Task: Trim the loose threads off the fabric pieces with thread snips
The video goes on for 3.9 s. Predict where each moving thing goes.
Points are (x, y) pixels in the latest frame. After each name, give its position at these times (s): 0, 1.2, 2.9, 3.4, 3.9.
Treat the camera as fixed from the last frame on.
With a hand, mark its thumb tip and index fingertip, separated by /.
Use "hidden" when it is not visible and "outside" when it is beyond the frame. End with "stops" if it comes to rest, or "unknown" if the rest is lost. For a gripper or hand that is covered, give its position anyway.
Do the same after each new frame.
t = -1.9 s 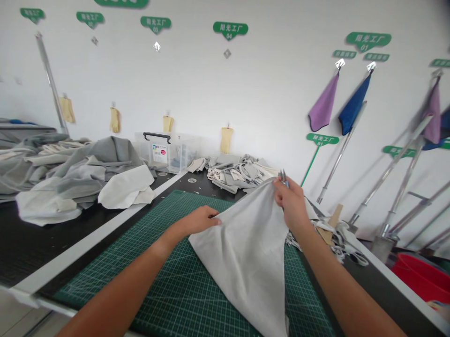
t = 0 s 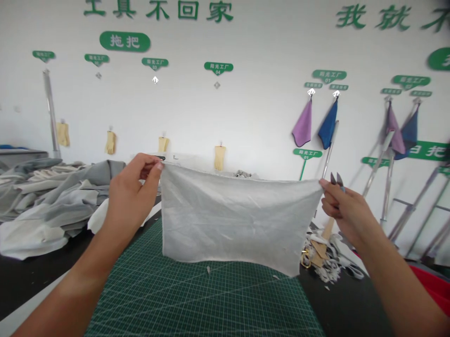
thread snips: (337, 183) (289, 203) (255, 211) (245, 213) (242, 232)
light grey fabric piece: (236, 217) (253, 254) hidden hidden (119, 218)
left hand: (162, 167)/(163, 165) (243, 240)/(245, 243) unknown
right hand: (322, 182)/(335, 196) (273, 204)/(280, 218) (246, 211)/(246, 218) (239, 214)/(240, 224) (235, 230)/(237, 243)

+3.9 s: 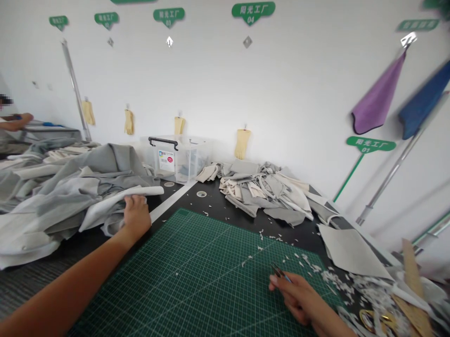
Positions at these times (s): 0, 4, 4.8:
thread snips: (282, 275) hidden outside
light grey fabric piece: (116, 222) (104, 233) (104, 233)
left hand: (149, 209)/(151, 206) (266, 258)/(267, 256) (224, 265)/(226, 262)

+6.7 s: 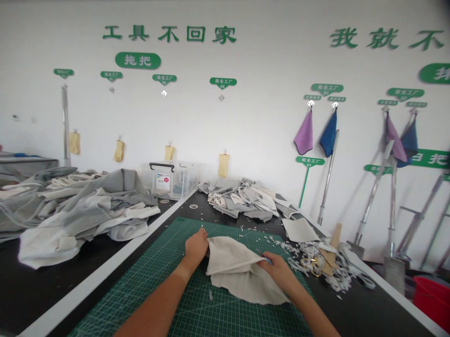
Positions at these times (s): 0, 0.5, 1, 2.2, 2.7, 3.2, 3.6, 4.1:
thread snips: (266, 259) (266, 261) (264, 261) (271, 244) (277, 246) (272, 261) (278, 252) (277, 250)
long off-white fabric piece: (240, 270) (239, 270) (239, 269) (255, 271) stops
left hand: (204, 235)/(205, 237) (207, 231)/(205, 237) (208, 228)/(207, 238) (259, 268)/(253, 253) (232, 244)/(234, 244) (233, 244)/(236, 244) (244, 254)/(246, 249) (243, 259)/(241, 253)
right hand: (260, 259)/(261, 266) (260, 259)/(261, 268) (259, 260)/(261, 269) (265, 249)/(262, 252) (270, 244)/(273, 254) (264, 262)/(270, 271) (273, 251)/(273, 258) (271, 248)/(274, 259)

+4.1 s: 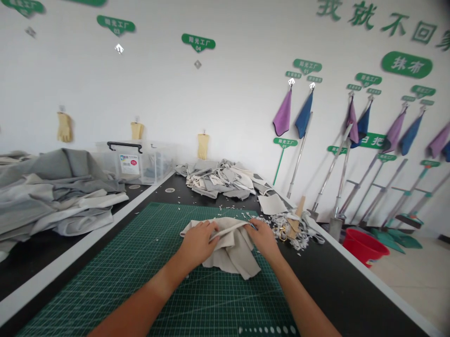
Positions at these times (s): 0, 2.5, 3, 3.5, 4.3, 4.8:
thread snips: (252, 225) hidden hidden (268, 215) (251, 237) (248, 240)
long off-white fabric piece: (229, 246) hidden (230, 260) (195, 265) (172, 267) (170, 265)

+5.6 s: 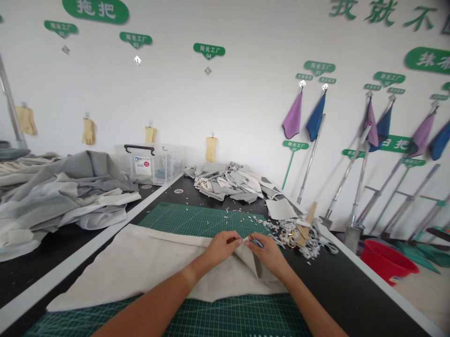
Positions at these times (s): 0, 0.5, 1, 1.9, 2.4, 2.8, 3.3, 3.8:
thread snips: (256, 242) (256, 240) (256, 241) (248, 237) (246, 239) (245, 240) (245, 240) (251, 243)

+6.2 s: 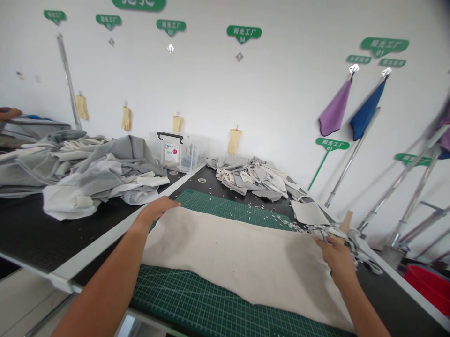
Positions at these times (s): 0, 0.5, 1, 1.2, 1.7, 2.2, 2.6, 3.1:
thread snips: (324, 236) (323, 238) (316, 234) (313, 233) (228, 213) (231, 217) stops
long off-white fabric piece: (243, 259) (245, 259) (251, 260) (247, 257) (264, 261) stops
left hand: (184, 207)/(176, 209) (189, 202)/(184, 200) (193, 195)/(191, 197) (197, 193)/(196, 197) (221, 209)/(218, 216) (226, 216)/(225, 221) stops

